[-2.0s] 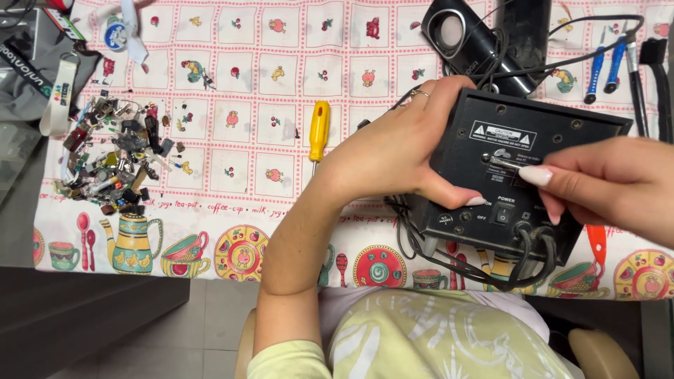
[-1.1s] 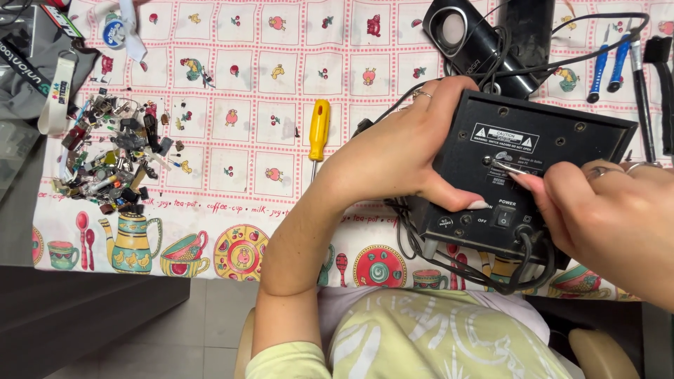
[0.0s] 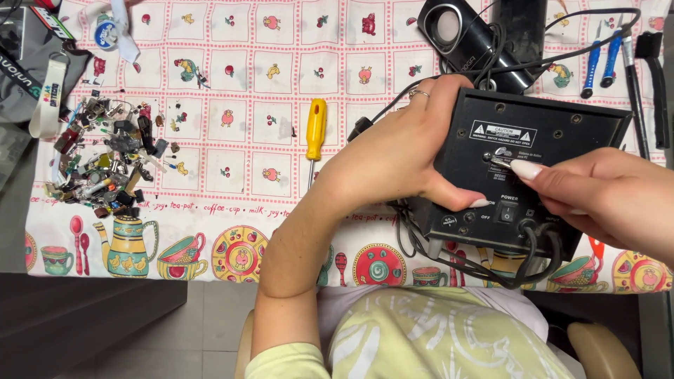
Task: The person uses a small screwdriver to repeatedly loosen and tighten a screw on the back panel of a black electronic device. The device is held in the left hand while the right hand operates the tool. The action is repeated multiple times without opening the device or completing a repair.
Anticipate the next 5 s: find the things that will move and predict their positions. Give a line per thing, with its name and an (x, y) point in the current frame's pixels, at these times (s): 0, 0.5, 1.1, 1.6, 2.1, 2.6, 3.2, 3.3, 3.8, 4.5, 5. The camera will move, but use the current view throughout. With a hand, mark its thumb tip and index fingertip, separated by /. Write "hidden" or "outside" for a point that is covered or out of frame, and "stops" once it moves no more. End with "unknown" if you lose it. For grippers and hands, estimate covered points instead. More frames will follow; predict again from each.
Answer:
black subwoofer box with cables: (518, 176) (518, 178) (517, 179) (514, 185) (514, 186) (507, 191) (519, 184) (518, 181) (520, 181) (520, 182) (529, 171)
orange-handled flat screwdriver: (539, 176) (537, 176) (545, 162) (542, 157) (544, 157) (543, 168) (541, 173) (541, 170) (547, 169) (541, 175) (581, 160)
left hand: (478, 204)/(466, 94) (478, 207)/(466, 94) (476, 205)/(485, 94) (480, 211)/(492, 95) (481, 213)/(495, 96) (488, 212)/(495, 98) (495, 201)/(487, 94) (495, 198)/(486, 93) (497, 200)/(487, 95) (502, 198)/(485, 91) (515, 185)/(497, 50)
right hand: (525, 168)/(580, 210) (513, 177)/(593, 207) (539, 170)/(598, 178) (540, 165)/(590, 158) (543, 165)/(597, 160) (524, 175)/(610, 172) (525, 162)/(569, 226) (520, 156)/(534, 216) (535, 169)/(598, 188) (522, 163)/(555, 232) (564, 162)/(631, 208)

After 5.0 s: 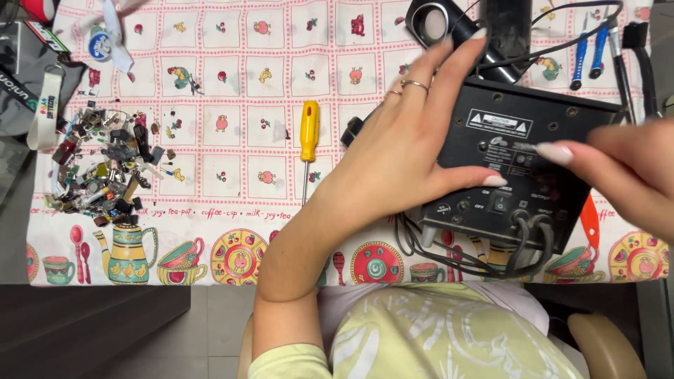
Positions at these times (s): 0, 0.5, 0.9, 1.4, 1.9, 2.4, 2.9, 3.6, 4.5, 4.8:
black subwoofer box with cables: (514, 165) (533, 161) (528, 163) (523, 159) (554, 169) (537, 166) (531, 149) (534, 153) stops
orange-handled flat screwdriver: (567, 153) (657, 221) (623, 228) (595, 237) (622, 217) (541, 182) (537, 189) (533, 221) (524, 227) (524, 228)
left hand: (502, 179)/(476, 48) (498, 142)/(493, 116) (502, 137)/(494, 135) (486, 131)/(483, 136) (508, 120)/(481, 90) (483, 167)/(488, 88) (483, 153)/(465, 84) (480, 160)/(471, 95) stops
right hand: (550, 155)/(617, 199) (672, 240)/(647, 222) (636, 227)/(633, 269) (606, 237)/(612, 274) (619, 237)/(618, 211) (555, 200)/(529, 163) (549, 217)/(534, 173) (521, 236)/(547, 197) (550, 244)/(534, 290) (552, 245)/(531, 290)

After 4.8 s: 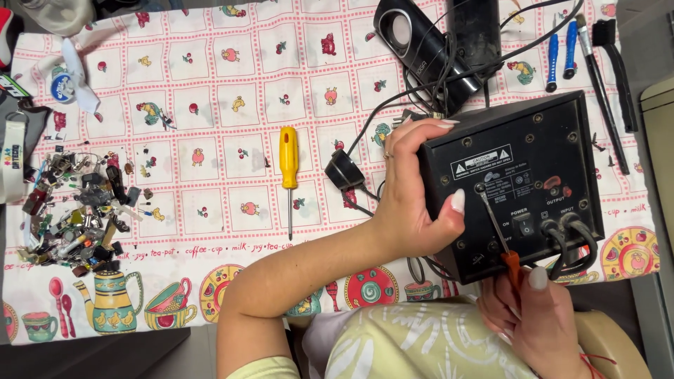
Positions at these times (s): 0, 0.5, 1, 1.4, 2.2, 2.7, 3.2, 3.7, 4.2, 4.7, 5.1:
black subwoofer box with cables: (510, 187) (512, 186) (516, 192) (515, 190) (512, 188) (515, 186) (516, 192) (514, 190) (515, 196) (519, 204) (518, 210)
orange-handled flat screwdriver: (508, 252) (505, 249) (523, 258) (515, 255) (540, 209) (504, 239) (497, 241) (523, 231) (566, 191) (561, 181) (548, 164)
left hand: (456, 196)/(441, 134) (456, 195)/(438, 133) (458, 202)/(442, 138) (457, 200)/(441, 135) (454, 194)/(440, 131) (456, 195)/(439, 132) (459, 199)/(443, 135) (458, 181)/(460, 118) (458, 180)/(468, 115) (458, 190)/(470, 121) (460, 197)/(474, 134)
right hand: (536, 272)/(521, 313) (530, 258)/(522, 312) (521, 280)/(533, 308) (505, 262)/(529, 243) (548, 225)/(535, 197) (504, 260)/(503, 231) (506, 276)/(497, 238) (530, 262)/(518, 225) (599, 215)/(561, 187) (595, 187)/(549, 171) (589, 153)/(536, 163)

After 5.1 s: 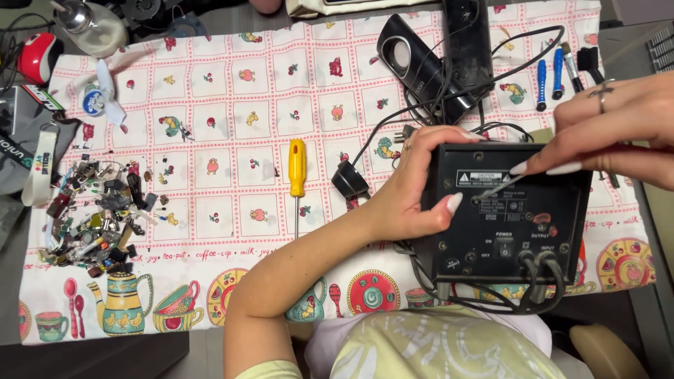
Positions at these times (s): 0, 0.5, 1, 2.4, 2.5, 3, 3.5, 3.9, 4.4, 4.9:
black subwoofer box with cables: (505, 211) (501, 200) (501, 197) (503, 210) (503, 213) (504, 215) (506, 219) (509, 223) (515, 223) (517, 224)
orange-handled flat screwdriver: (532, 171) (538, 181) (539, 195) (542, 187) (544, 186) (543, 180) (541, 158) (523, 159) (495, 174) (503, 174)
left hand: (453, 200)/(465, 143) (449, 186)/(457, 129) (448, 185)/(453, 129) (480, 220)/(458, 146) (481, 223)/(461, 149) (481, 224)/(467, 149) (482, 227)/(471, 149) (482, 232)/(480, 153) (486, 235)/(473, 152) (487, 239)/(476, 155)
right hand: (567, 161)/(522, 170) (573, 185)/(526, 176) (554, 203)/(525, 193) (511, 191)/(580, 195) (511, 196)/(575, 194) (507, 199)/(581, 179) (509, 177)/(589, 142) (495, 189)/(548, 145) (490, 208)/(503, 163) (491, 208)/(519, 163)

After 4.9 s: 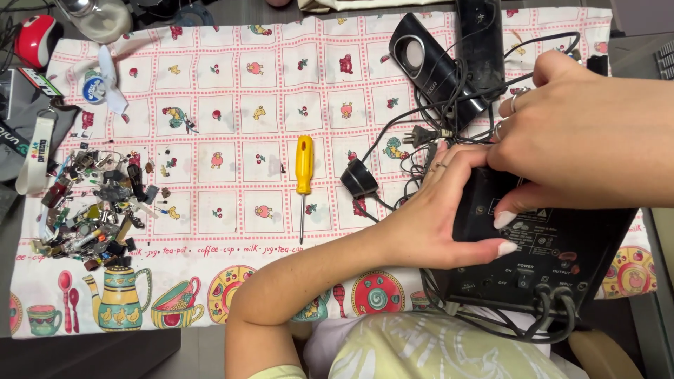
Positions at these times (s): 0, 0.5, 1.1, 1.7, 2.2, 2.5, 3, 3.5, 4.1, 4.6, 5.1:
black subwoofer box with cables: (537, 234) (538, 243) (540, 238) (532, 243) (534, 242) (539, 246) (539, 253) (539, 245) (542, 228) (532, 211) (535, 207)
orange-handled flat screwdriver: (519, 182) hidden hidden (573, 195) (567, 203) (561, 201) (570, 209) (575, 210) (581, 211) (555, 222) (547, 223)
left hand: (506, 248)/(497, 162) (509, 254)/(500, 171) (510, 249)/(497, 159) (508, 252)/(512, 173) (510, 248)/(507, 172) (510, 259)/(509, 180) (512, 263)/(514, 188) (512, 253)/(509, 178) (509, 232)/(494, 155) (501, 219)/(485, 141) (504, 217)/(487, 139)
right hand: (506, 215)/(537, 172) (509, 222)/(541, 178) (507, 212)/(551, 174) (524, 225)/(600, 184) (516, 225)/(596, 200) (512, 236)/(547, 147) (510, 242)/(569, 170) (517, 226)/(586, 178) (583, 220)/(602, 213) (550, 224)/(601, 245) (534, 217)/(512, 253)

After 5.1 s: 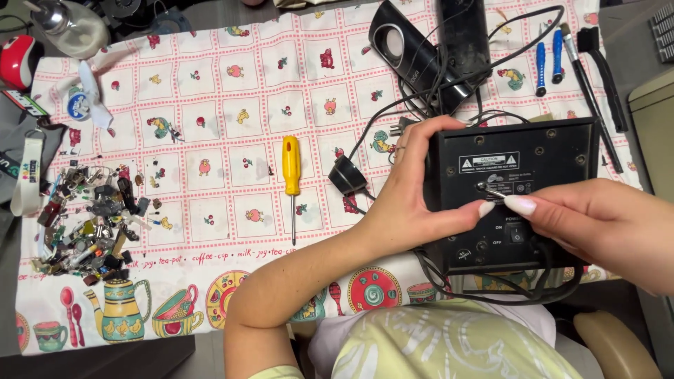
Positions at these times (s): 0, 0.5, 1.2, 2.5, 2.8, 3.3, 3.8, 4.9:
orange-handled flat screwdriver: (533, 208) (537, 182) (478, 186) (486, 184) (534, 194) (539, 197) (532, 188) (536, 180)
left hand: (481, 208)/(459, 128) (479, 208)/(457, 128) (483, 237)/(458, 110) (481, 225)/(461, 119) (483, 224)/(461, 119) (482, 221)/(459, 121) (486, 226)/(460, 122) (479, 225)/(459, 126)
right hand: (519, 203)/(500, 241) (536, 191)/(553, 197) (517, 182)/(521, 191) (492, 191)/(519, 183) (550, 207)/(528, 183) (541, 203)/(557, 219) (517, 192)/(569, 209) (523, 183)/(578, 192)

